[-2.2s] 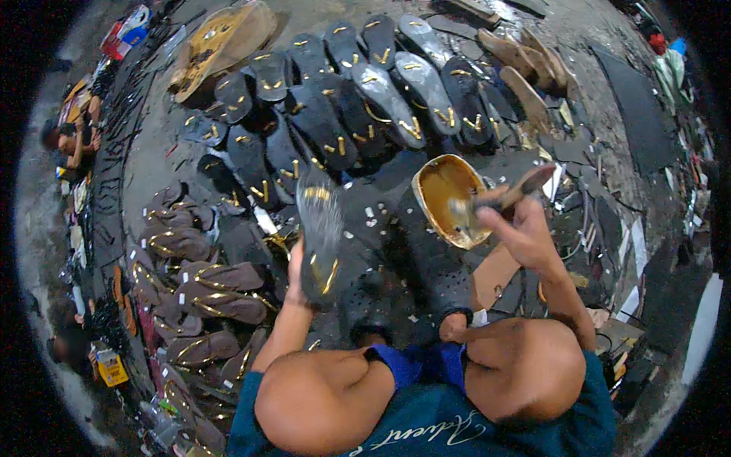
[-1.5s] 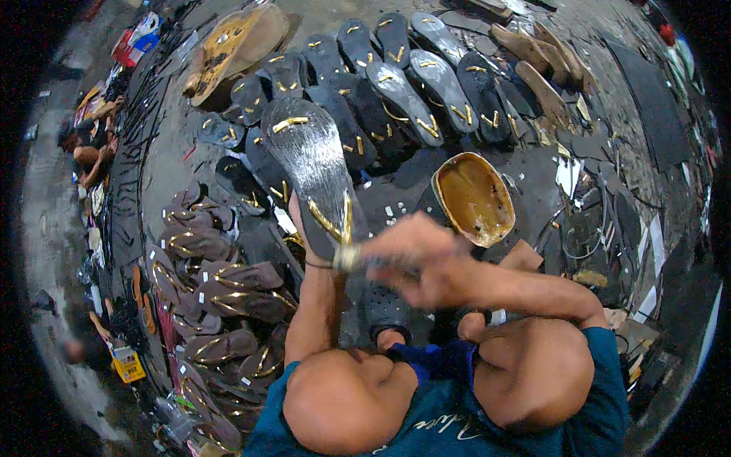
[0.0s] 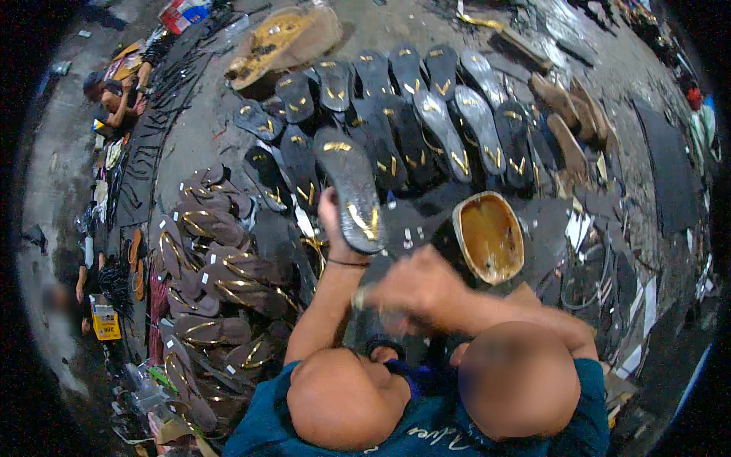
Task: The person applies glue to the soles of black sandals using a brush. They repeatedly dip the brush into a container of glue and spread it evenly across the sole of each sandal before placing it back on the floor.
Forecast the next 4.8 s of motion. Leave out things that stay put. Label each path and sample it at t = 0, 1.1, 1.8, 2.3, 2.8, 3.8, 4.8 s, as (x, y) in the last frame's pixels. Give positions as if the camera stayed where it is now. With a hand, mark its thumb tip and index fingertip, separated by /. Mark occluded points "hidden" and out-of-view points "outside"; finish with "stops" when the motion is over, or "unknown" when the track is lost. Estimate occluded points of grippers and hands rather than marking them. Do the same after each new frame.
wooden-handled glue brush: (400, 308) (502, 218) (508, 288) (414, 270) (411, 250) (540, 239) (438, 251)
black-soled sandal with gold straps: (348, 189) (370, 72) stops
black-soled sandal with gold straps: hidden (315, 276) (378, 262) (397, 245) (395, 257) (366, 298) (357, 187)
left hand: (328, 179)/(350, 167) (327, 301)/(305, 287) (407, 269)/(397, 241) (367, 203)/(398, 201) (365, 229)/(391, 223) (322, 279)/(348, 270) (339, 193)/(364, 182)
right hand: (397, 306)/(371, 293) (495, 225)/(502, 223) (504, 288)/(510, 285) (419, 274)/(397, 259) (409, 250)/(396, 242) (518, 257)/(525, 244) (418, 268)/(410, 244)

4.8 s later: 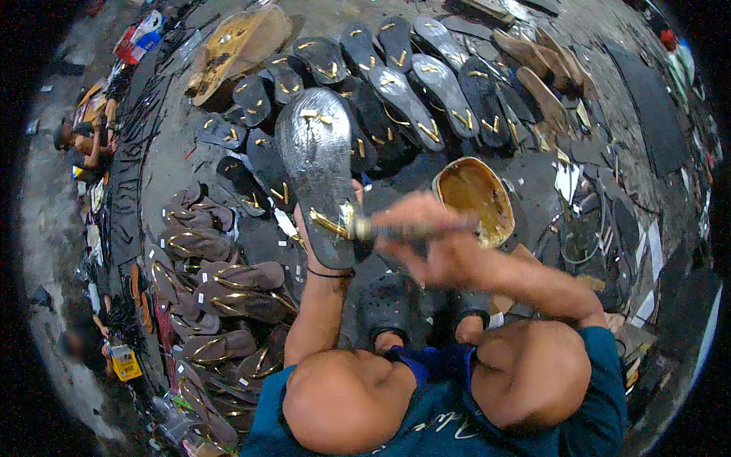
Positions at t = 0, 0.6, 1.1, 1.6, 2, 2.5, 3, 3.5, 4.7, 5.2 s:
wooden-handled glue brush: (411, 228) (392, 327) (391, 262) (472, 216) (502, 186) (527, 226) (515, 228) (520, 186) (418, 125) (494, 178)
black-soled sandal with gold straps: (320, 177) (373, 180) (332, 168) (363, 45) (356, 44) stops
black-soled sandal with gold straps: (242, 275) (242, 275) (242, 275) (242, 275) (242, 275) (242, 275) (246, 254) (358, 245) (366, 236) (335, 282)
left hand: (308, 186)/(329, 170) (346, 172)/(375, 168) (298, 178)/(321, 159) (347, 54)/(355, 52) (351, 221)/(347, 210) (243, 260)/(239, 258) (243, 256)/(241, 250) (386, 247)/(373, 219) (311, 209)/(347, 189) (289, 253)/(313, 233)
right hand: (394, 249)/(378, 226) (390, 295)/(365, 287) (394, 285)/(360, 263) (448, 234)/(448, 225) (493, 198)/(495, 188) (512, 240)/(530, 234) (502, 244)/(517, 236) (510, 192)/(494, 195) (401, 155)/(400, 136) (479, 186)/(480, 177)

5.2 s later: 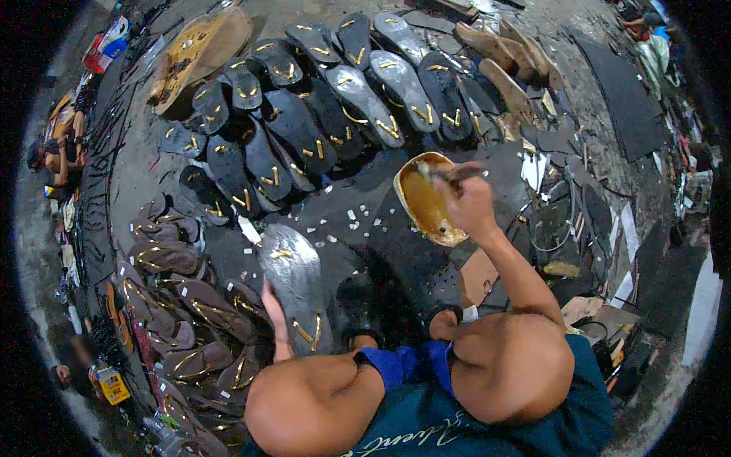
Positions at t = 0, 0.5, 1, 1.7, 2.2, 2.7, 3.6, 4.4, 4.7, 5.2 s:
wooden-handled glue brush: (452, 173) (481, 208) (368, 295) (336, 298) (346, 298) (426, 220) (476, 198) (437, 159) (354, 226) (361, 134)
black-soled sandal with gold straps: (297, 291) (285, 249) (266, 191) (295, 174) (270, 188) (363, 67) (338, 36) stops
black-soled sandal with gold straps: (214, 307) (214, 307) (214, 307) (214, 307) (214, 307) (214, 307) (214, 307) (322, 256) (335, 235) (340, 243)
left hand: (250, 265)/(272, 243) (268, 253)/(293, 239) (253, 201)/(285, 181) (286, 185)/(317, 177) (261, 178)/(289, 159) (335, 77)/(352, 73) (259, 312)/(244, 309) (316, 224)/(322, 206) (292, 201)/(319, 186) (303, 212)/(333, 193)
right hand: (437, 182)/(438, 173) (469, 240)/(470, 225) (361, 280)/(328, 262) (342, 259)/(312, 250) (363, 290)/(332, 271) (400, 245)/(396, 229) (469, 202)/(476, 191) (420, 171)/(409, 162) (351, 220)/(330, 209) (358, 183)/(354, 166)

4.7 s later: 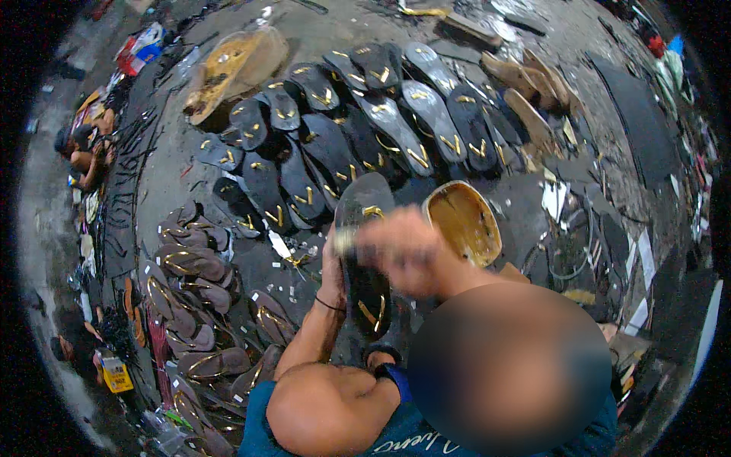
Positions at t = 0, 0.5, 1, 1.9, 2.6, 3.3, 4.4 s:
wooden-handled glue brush: (386, 246) (397, 161) (390, 287) (395, 230) (383, 272) (382, 317) (509, 241)
black-soled sandal with gold straps: (365, 254) (370, 262) (322, 256) (348, 212) (330, 196) (363, 209) (429, 64)
left hand: (326, 219)/(352, 207) (336, 231)/(365, 214) (289, 234)/(309, 219) (323, 215)/(357, 207) (304, 210)/(332, 196) (333, 208)/(361, 201) (416, 67)/(416, 66)
right hand: (383, 240)/(365, 228) (391, 206)/(388, 190) (388, 287)/(380, 276) (388, 245)/(382, 223) (377, 294)/(354, 276) (379, 296)/(355, 285) (487, 253)/(489, 243)

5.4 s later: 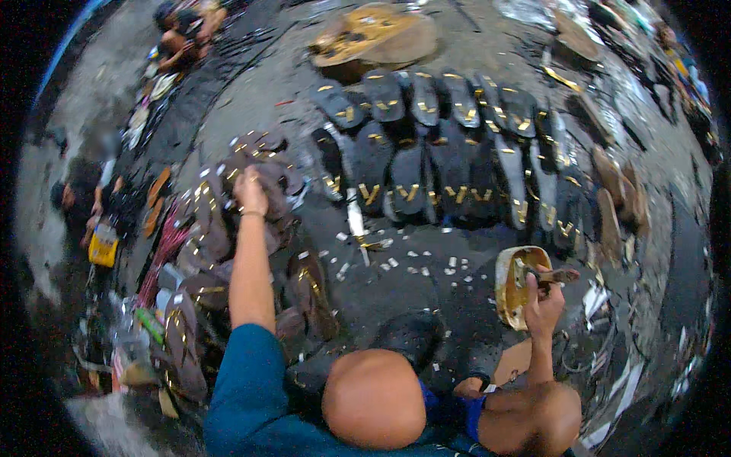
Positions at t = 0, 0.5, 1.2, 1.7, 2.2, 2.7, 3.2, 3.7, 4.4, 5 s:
wooden-handled glue brush: (551, 278) (538, 311) (481, 278) (500, 224) (458, 315) (550, 300) (530, 261) (522, 276) (444, 385) (488, 305)
black-soled sandal with gold straps: (263, 189) (395, 292) (454, 280) (474, 294) (413, 254) (397, 300) (468, 231) (446, 213) (477, 233) (336, 162)
left hand: (237, 174)/(236, 177) (400, 307)/(395, 286) (437, 229)/(459, 221) (445, 237)/(480, 238) (386, 217)/(424, 212) (361, 276)/(383, 285) (434, 213)/(476, 230) (410, 206)/(443, 205) (458, 208)/(487, 222) (320, 174)/(332, 171)
right hand: (525, 276)/(530, 269) (532, 319)/(542, 322) (486, 277)/(483, 259) (492, 249)/(496, 232) (454, 316)/(457, 301) (538, 311)/(548, 304) (508, 275)/(515, 254) (481, 292)/(484, 274) (451, 352)/(441, 336) (471, 313)/(472, 301)

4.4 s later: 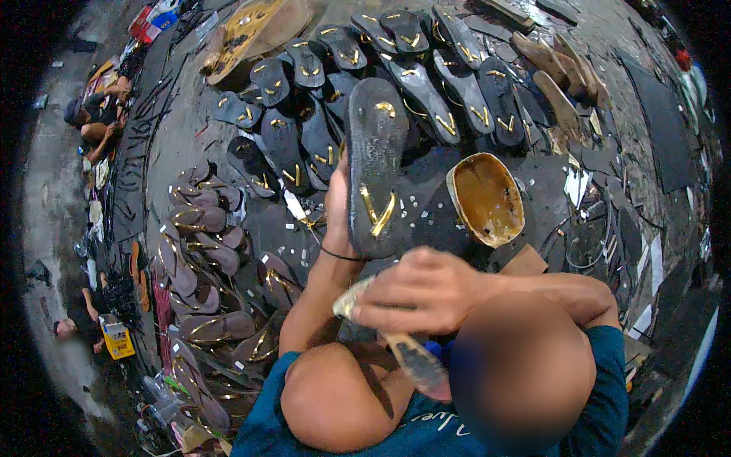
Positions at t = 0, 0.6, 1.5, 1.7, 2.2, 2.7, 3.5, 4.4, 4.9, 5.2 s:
wooden-handled glue brush: (394, 340) (438, 235) (523, 229) (520, 237) (408, 200) (399, 252) (501, 176) (424, 188) (412, 230) (396, 306)
black-soled sandal with gold straps: (375, 168) (253, 164) stops
black-soled sandal with gold straps: (280, 282) (280, 282) (343, 262) (363, 242) (383, 217) (387, 219) (335, 267) (374, 170) (330, 162) (365, 156)
left hand: (351, 152)/(385, 152) (245, 182)/(254, 174) (346, 276)/(339, 268) (384, 270)/(378, 244) (352, 188)/(380, 181) (350, 191)/(388, 178) (308, 239)/(328, 229) (343, 173)/(377, 170) (318, 170)/(341, 157) (336, 182)/(360, 170)
right hand: (392, 302)/(362, 290) (425, 250)/(419, 237) (512, 243)/(523, 235) (515, 246)/(515, 240) (408, 195)/(396, 178) (413, 225)/(399, 208) (470, 197)/(472, 186) (407, 203)/(404, 186) (402, 249)/(387, 232) (391, 264)/(366, 247)

